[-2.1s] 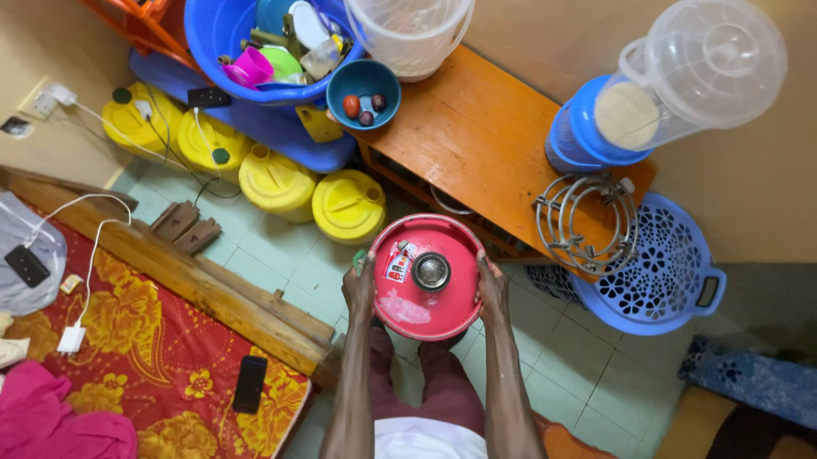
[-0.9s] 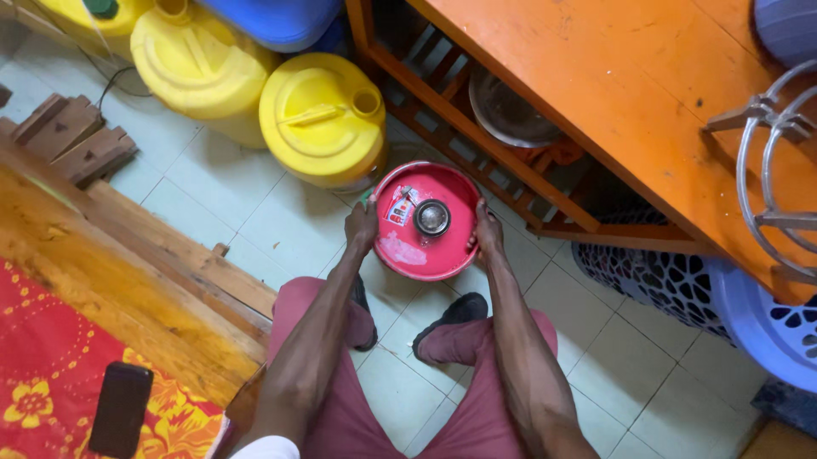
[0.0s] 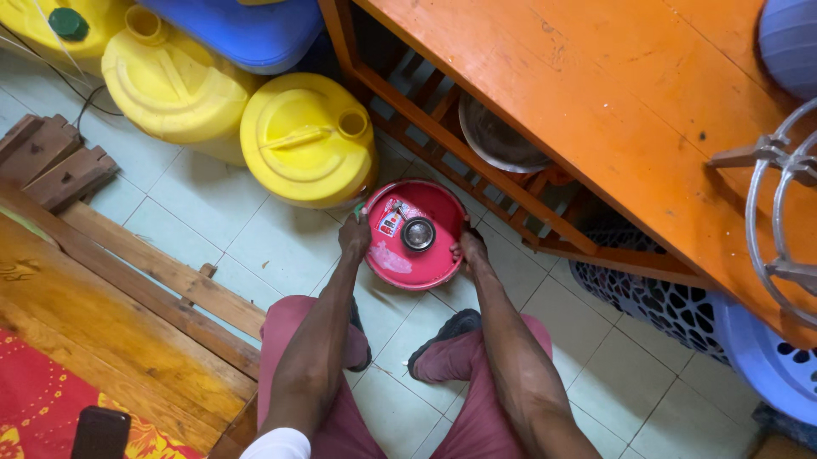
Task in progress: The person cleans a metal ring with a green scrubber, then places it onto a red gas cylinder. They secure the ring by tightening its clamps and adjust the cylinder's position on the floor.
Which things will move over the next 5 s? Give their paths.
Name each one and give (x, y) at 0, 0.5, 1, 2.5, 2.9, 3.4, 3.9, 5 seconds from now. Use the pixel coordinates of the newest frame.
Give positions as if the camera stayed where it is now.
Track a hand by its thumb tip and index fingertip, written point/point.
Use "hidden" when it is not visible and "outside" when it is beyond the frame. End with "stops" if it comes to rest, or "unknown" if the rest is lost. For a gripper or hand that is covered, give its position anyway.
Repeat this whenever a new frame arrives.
green scrubber with steel wool: (359, 213) (345, 241) (393, 244) (652, 101) stops
shiny metal burner ring with clamps: (794, 217) (794, 217) (794, 217) (794, 217) (784, 214) (745, 213) (801, 231) (430, 224)
left hand: (364, 207)/(359, 217) (340, 221)/(340, 225) (420, 237)/(410, 224) (595, 166)/(587, 162) (651, 175)/(645, 173) (648, 204)/(650, 197) (649, 217)/(650, 213) (270, 242)/(303, 259)
right hand: (470, 212)/(458, 228) (459, 233)/(470, 234) (426, 253)/(431, 233) (582, 160)/(637, 135) (786, 215)/outside (716, 238)/(747, 211) (760, 249)/(800, 224) (278, 405)/(314, 308)

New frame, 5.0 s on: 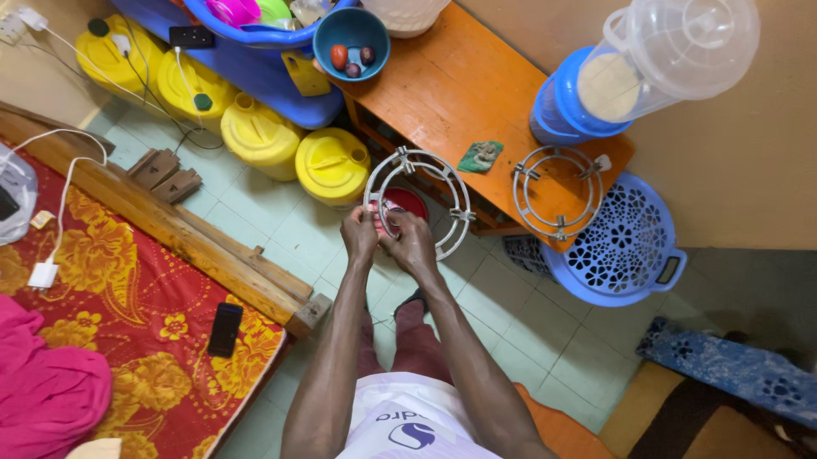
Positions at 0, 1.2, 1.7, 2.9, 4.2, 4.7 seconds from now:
shiny metal burner ring with clamps: (419, 207) (415, 234) (414, 225) stops
left hand: (370, 208)/(378, 214) (375, 225)/(378, 219) (377, 214)/(381, 206) (391, 198)/(393, 191) (388, 200)/(388, 192) (390, 199)/(388, 195)
right hand: (384, 235)/(391, 214) (454, 219)/(452, 215) (450, 220)/(447, 217) (454, 219)/(452, 218) (439, 192)/(443, 193) (434, 189)/(433, 195)

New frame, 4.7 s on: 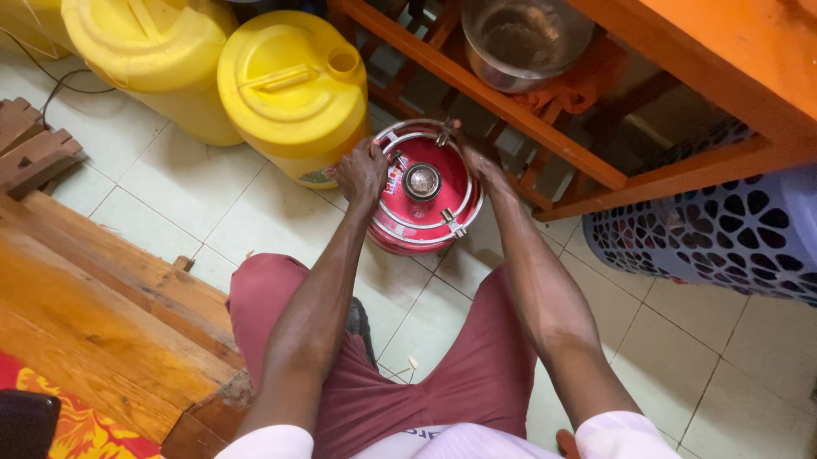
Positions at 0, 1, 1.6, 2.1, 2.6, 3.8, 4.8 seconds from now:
left hand: (375, 142)/(371, 138) (373, 142)/(368, 138) (365, 135)/(362, 138) (350, 148)/(354, 168) (358, 133)/(355, 167) (347, 142)/(348, 158) (353, 136)/(354, 149)
right hand: (457, 121)/(449, 141) (476, 127)/(473, 144) (450, 175)/(474, 187) (450, 186)/(461, 188) (451, 190)/(469, 190) (452, 191)/(471, 185) (451, 173)/(474, 183)

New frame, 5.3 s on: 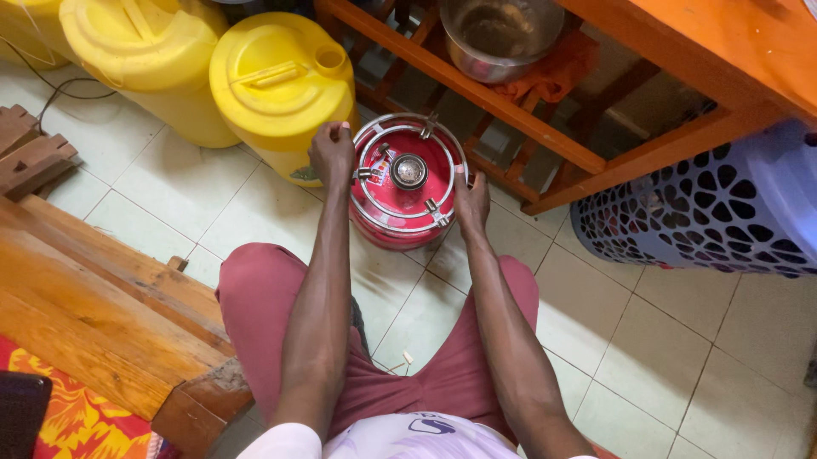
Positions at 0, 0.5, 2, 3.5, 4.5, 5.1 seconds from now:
shiny metal burner ring with clamps: (408, 172) (388, 172) stops
left hand: (344, 122)/(340, 126) (358, 71)/(373, 97) outside outside outside outside
right hand: (460, 167)/(476, 170) (483, 132)/(465, 140) outside outside outside outside

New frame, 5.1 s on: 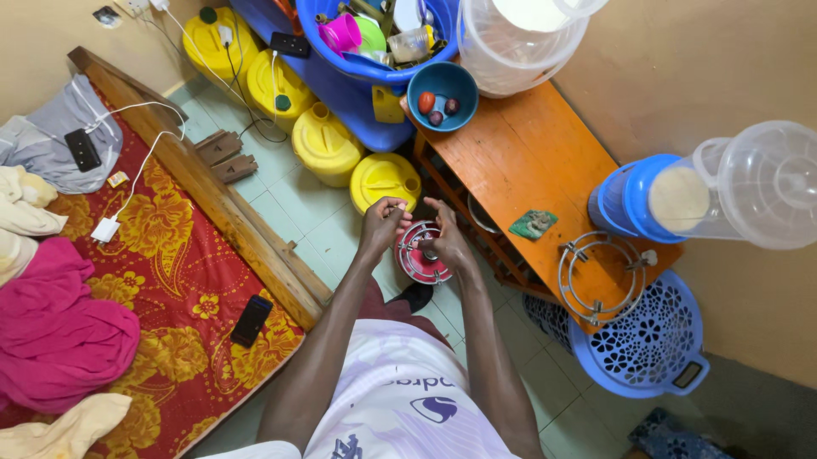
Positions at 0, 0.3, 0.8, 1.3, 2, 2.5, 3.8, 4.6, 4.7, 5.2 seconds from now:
dull metal burner ring with clamps: (601, 277) (601, 277) (601, 277) (601, 277) (601, 277) (612, 278) (491, 209) (383, 140) (376, 141) (372, 109)
left hand: (402, 204)/(405, 204) (392, 194)/(395, 193) (366, 111)/(405, 137) (446, 146)/(458, 158) (522, 228)/(523, 233) (520, 234)/(521, 240) (429, 176)/(435, 182) (301, 144)/(313, 147) (289, 145)/(302, 148) (267, 108)/(281, 112)
right hand: (420, 244)/(427, 205) (410, 210)/(411, 202) (445, 138)/(438, 130) (494, 213)/(496, 208) (555, 268)/(554, 267) (560, 276)/(583, 271) (558, 225)/(531, 214) (410, 145)/(405, 145) (404, 144)/(401, 143) (407, 117)/(401, 115)

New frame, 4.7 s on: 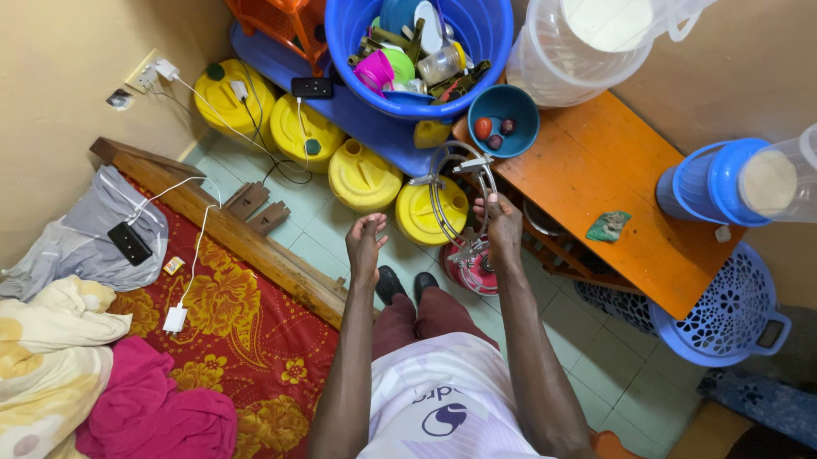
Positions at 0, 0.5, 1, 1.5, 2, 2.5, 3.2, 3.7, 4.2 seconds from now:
dull metal burner ring with clamps: (462, 196) (444, 160) (436, 99) (417, 61) (418, 62) (391, 47) stops
left hand: (371, 216)/(380, 214) (347, 186)/(357, 185) (371, 100)/(379, 104) (380, 66)/(387, 71) (373, 63)/(379, 68) (335, 58)/(344, 63) (209, 20)/(298, 23) (305, 57)/(306, 52) (346, 70)/(349, 65)
right hand: (494, 195)/(484, 192) (484, 163)/(473, 160) (475, 119)/(467, 115) (441, 74)/(440, 72) (441, 82)/(438, 84) (419, 61)/(416, 61) (408, 24)/(339, 3) (345, 64)/(354, 37) (451, 74)/(413, 44)

